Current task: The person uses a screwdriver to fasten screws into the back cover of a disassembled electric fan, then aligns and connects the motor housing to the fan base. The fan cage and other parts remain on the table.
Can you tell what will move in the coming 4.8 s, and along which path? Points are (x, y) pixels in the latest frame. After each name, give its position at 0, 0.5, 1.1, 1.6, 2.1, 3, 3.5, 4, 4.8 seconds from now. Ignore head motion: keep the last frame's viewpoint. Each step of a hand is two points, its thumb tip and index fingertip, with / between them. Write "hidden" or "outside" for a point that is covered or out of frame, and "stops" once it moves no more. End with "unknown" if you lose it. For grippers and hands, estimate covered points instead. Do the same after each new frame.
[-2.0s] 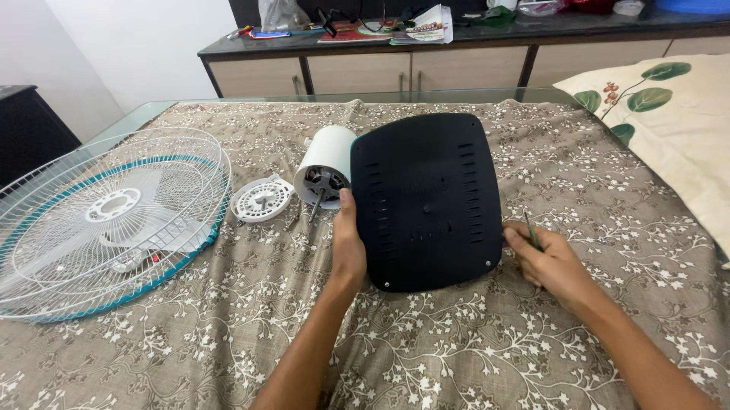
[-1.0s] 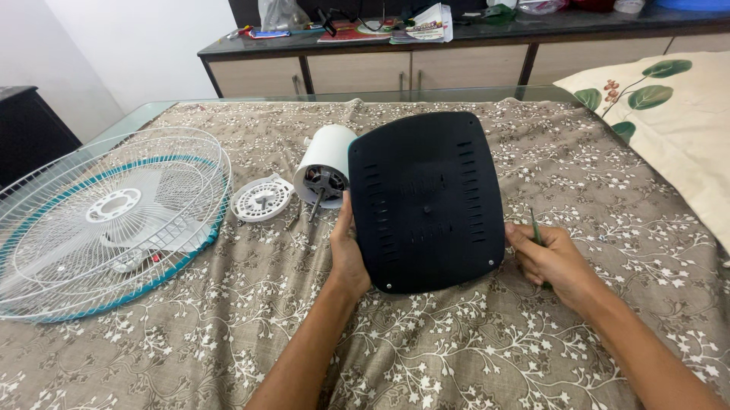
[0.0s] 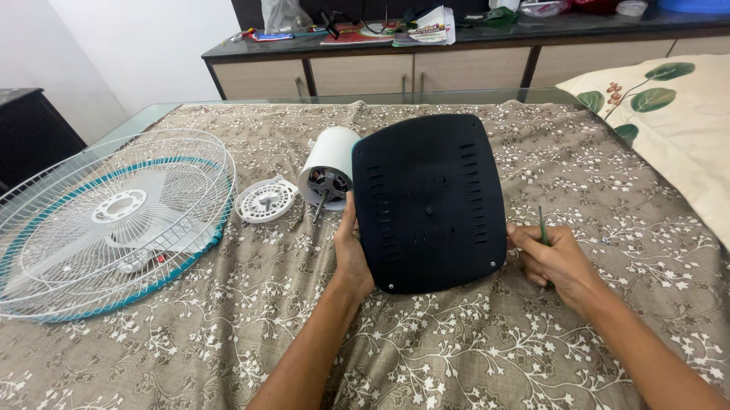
green screwdriver: (545, 239) (534, 249) (525, 241) (520, 237) (519, 234) (529, 244) (544, 270) stops
left hand: (349, 194)/(390, 196) (409, 211)/(367, 193) (414, 213)/(372, 193) (423, 211)/(378, 186) (426, 212)/(382, 190) (413, 208)/(372, 186) (410, 208)/(372, 189) (408, 209)/(369, 186) (410, 206)/(366, 183)
right hand: (511, 230)/(502, 248) (499, 243)/(498, 237) (480, 248)/(496, 245) (468, 232)/(486, 231) (466, 234)/(488, 239) (515, 238)/(522, 226) (552, 243)/(558, 236) (606, 247)/(610, 240) (493, 145)/(491, 128)

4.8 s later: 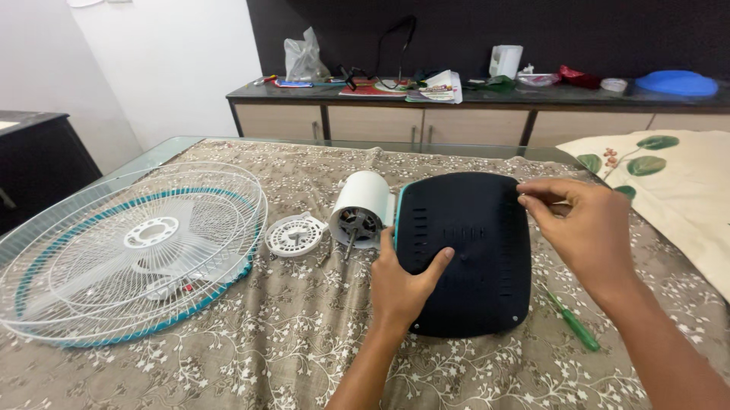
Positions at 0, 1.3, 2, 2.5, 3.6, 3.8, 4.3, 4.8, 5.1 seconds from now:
green screwdriver: (570, 319) (570, 319) (570, 319) (570, 319) (573, 160) (565, 162) (584, 169) (582, 173) (579, 183)
right hand: (527, 200)/(524, 185) (511, 194)/(514, 186) (514, 189)/(515, 191) (543, 173)/(526, 181) (550, 175)/(548, 159) (548, 177)/(543, 166) (563, 188)/(559, 171) (562, 193)/(554, 176) (563, 203)/(554, 194)

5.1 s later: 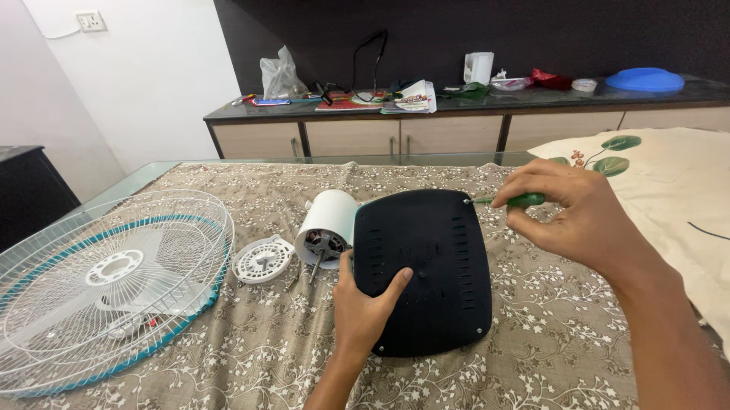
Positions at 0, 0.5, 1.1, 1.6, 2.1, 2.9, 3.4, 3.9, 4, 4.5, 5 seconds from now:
green screwdriver: (512, 202) (513, 201) (503, 210) (500, 210) (501, 201) (494, 204) (489, 209) (485, 202) (490, 202) (491, 208) (490, 208)
right hand: (510, 218)/(501, 209) (499, 209)/(507, 197) (500, 220)/(500, 211) (488, 209)/(507, 199) (496, 209)/(506, 198) (498, 215)/(505, 199) (486, 191)/(507, 203) (492, 204)/(507, 194) (498, 202)/(518, 196) (495, 208)/(526, 199) (495, 211)/(515, 207)

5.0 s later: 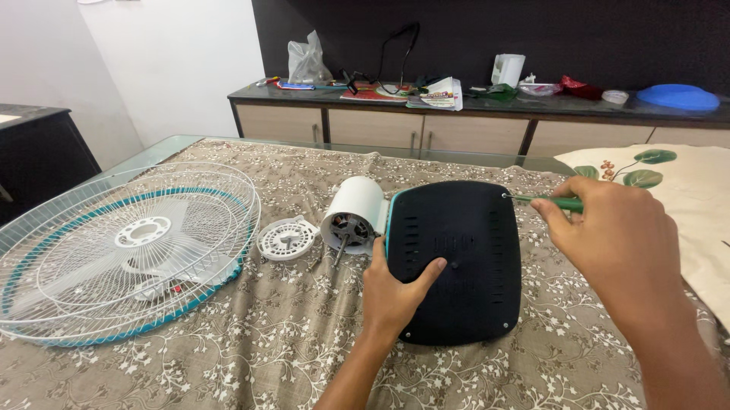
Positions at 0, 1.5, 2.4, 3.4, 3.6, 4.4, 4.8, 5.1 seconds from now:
green screwdriver: (550, 202) (548, 202) (552, 201) (532, 195) (532, 196) (528, 191) stops
left hand: (444, 262)/(406, 241) (442, 262)/(406, 241) (422, 243)/(389, 201) (416, 240)/(417, 221) (419, 244)/(423, 222) (421, 249)/(421, 230) stops
right hand: (539, 210)/(559, 208) (533, 213)/(562, 203) (533, 203)/(549, 200) (525, 202)/(529, 191) (523, 204)/(528, 196) (542, 205)/(546, 191) (520, 191)/(539, 192) (520, 196)/(551, 206)

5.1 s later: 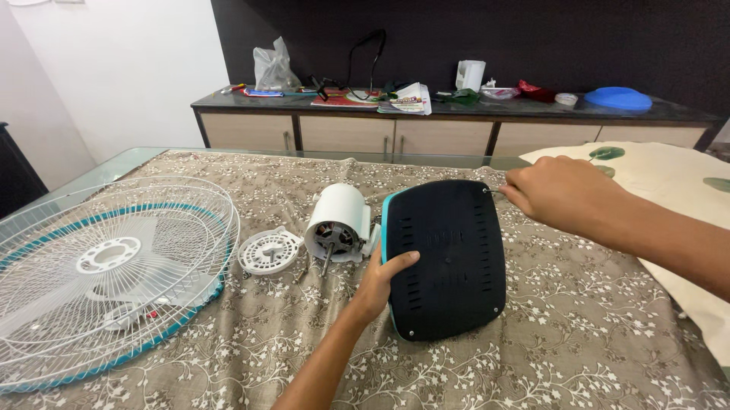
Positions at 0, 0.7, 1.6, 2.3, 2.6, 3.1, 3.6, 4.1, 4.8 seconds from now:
left hand: (414, 255)/(412, 233) (411, 250)/(409, 231) (410, 252)/(407, 231) (410, 263)/(409, 233) (409, 268)/(412, 239) stops
right hand: (504, 193)/(531, 201) (507, 200)/(512, 188) (511, 204)/(515, 192) (524, 191)/(527, 193) (516, 200)/(531, 203) (503, 191)/(513, 192) (519, 196)/(514, 187) (502, 190)/(507, 196) (523, 189)/(512, 186)

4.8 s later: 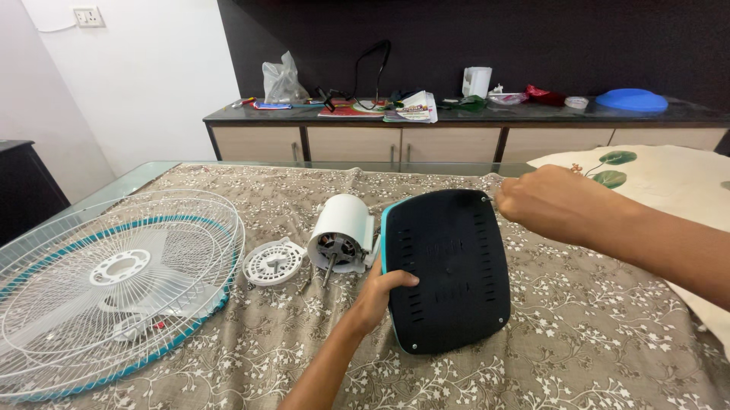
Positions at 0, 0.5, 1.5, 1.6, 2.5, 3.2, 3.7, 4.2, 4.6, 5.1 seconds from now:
green screwdriver: (501, 199) (503, 201) (537, 277) (537, 285) (547, 317) stops
small silver screw: hidden hidden hidden hidden hidden hidden (455, 221) (391, 213) stops
left hand: (410, 282)/(410, 244) (409, 286)/(411, 244) (410, 281)/(408, 262) (408, 283)/(405, 262) (377, 274)/(399, 267) (386, 276)/(398, 265) (391, 276)/(402, 270) (390, 273)/(397, 264) stops
right hand: (522, 199)/(511, 195) (507, 204)/(524, 213) (526, 280)/(533, 283) (528, 292)/(540, 286) (606, 291)/(604, 283) (579, 296)/(582, 285) (462, 231)/(459, 219) (394, 218)/(393, 210) stops

